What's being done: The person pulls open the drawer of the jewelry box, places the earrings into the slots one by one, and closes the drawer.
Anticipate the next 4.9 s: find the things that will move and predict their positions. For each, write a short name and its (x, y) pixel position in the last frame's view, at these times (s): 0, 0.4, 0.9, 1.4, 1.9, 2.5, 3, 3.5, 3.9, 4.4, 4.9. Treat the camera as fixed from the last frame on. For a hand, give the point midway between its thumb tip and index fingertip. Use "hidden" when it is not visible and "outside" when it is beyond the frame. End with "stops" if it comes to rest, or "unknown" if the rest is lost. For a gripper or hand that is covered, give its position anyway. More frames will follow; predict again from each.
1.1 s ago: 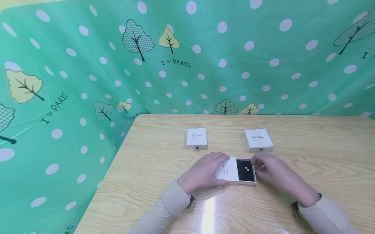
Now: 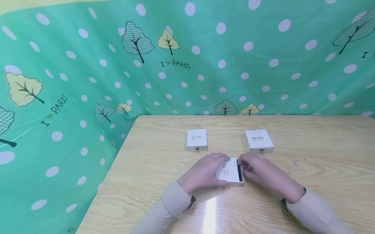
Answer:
white jewelry box with drawer: (230, 172) (228, 172) (228, 172) (227, 172) (227, 171) (228, 160) (227, 152) (227, 150) (227, 150) (230, 150) (226, 150)
left hand: (228, 173) (228, 173) (228, 173) (223, 173) (223, 174) (223, 163) (222, 155) (223, 153) (224, 151) (235, 147) (245, 144)
right hand: (240, 170) (237, 169) (238, 166) (236, 165) (234, 165) (235, 155) (233, 149) (232, 147) (234, 147) (247, 143) (262, 141)

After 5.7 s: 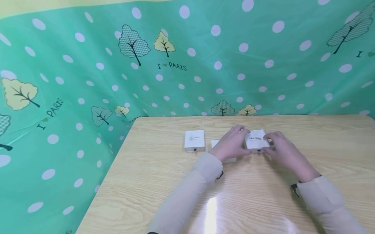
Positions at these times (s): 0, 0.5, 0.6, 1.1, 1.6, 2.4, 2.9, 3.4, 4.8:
white jewelry box with drawer: (257, 141) (256, 141) (256, 141) (256, 142) (255, 147) (252, 159) (251, 165) (249, 168) (245, 170)
left hand: (250, 143) (250, 144) (251, 144) (251, 145) (249, 149) (246, 162) (245, 168) (245, 171) (239, 179)
right hand: (263, 144) (262, 145) (262, 146) (261, 147) (262, 153) (261, 166) (260, 172) (259, 175) (253, 172)

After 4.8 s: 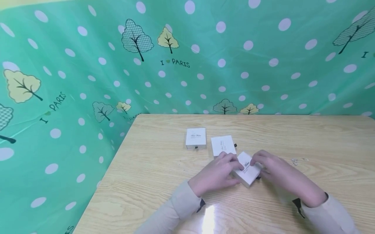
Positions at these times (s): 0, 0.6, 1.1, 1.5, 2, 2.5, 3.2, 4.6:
left hand: (240, 177) (247, 173) (252, 174) (250, 176) stops

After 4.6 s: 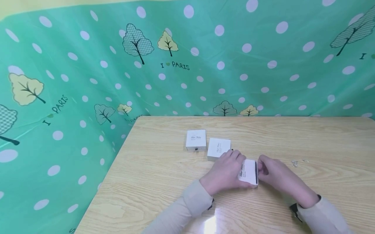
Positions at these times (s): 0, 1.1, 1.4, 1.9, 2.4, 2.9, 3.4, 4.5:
white jewelry box with drawer: (247, 173) (253, 173) (255, 173) (257, 173) stops
right hand: (258, 175) (271, 176) (275, 176) (277, 175) (279, 175) (288, 169) (299, 167) (295, 166)

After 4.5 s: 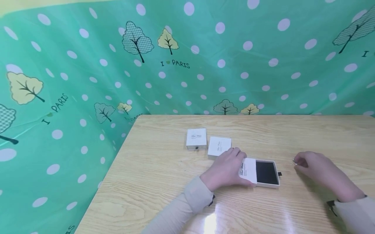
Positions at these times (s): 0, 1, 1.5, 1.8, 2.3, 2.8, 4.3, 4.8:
small silver earring: (295, 163) (294, 164) (293, 163) (291, 161) (284, 161) (275, 162) (267, 169) (267, 168)
right hand: (296, 165) (296, 166) (294, 164) (292, 162) (285, 164) (276, 164) (268, 173) (267, 172)

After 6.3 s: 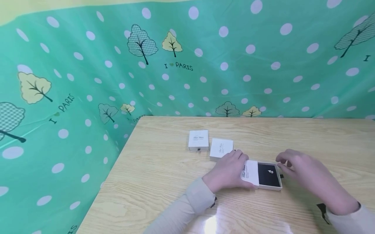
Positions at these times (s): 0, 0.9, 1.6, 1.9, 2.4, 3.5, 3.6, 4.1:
small silver earring: hidden hidden hidden hidden (294, 162) (290, 164) (290, 164) (289, 156)
right hand: (276, 166) (290, 166) (293, 167) (294, 166) (294, 165) (290, 166) (290, 166) (289, 158)

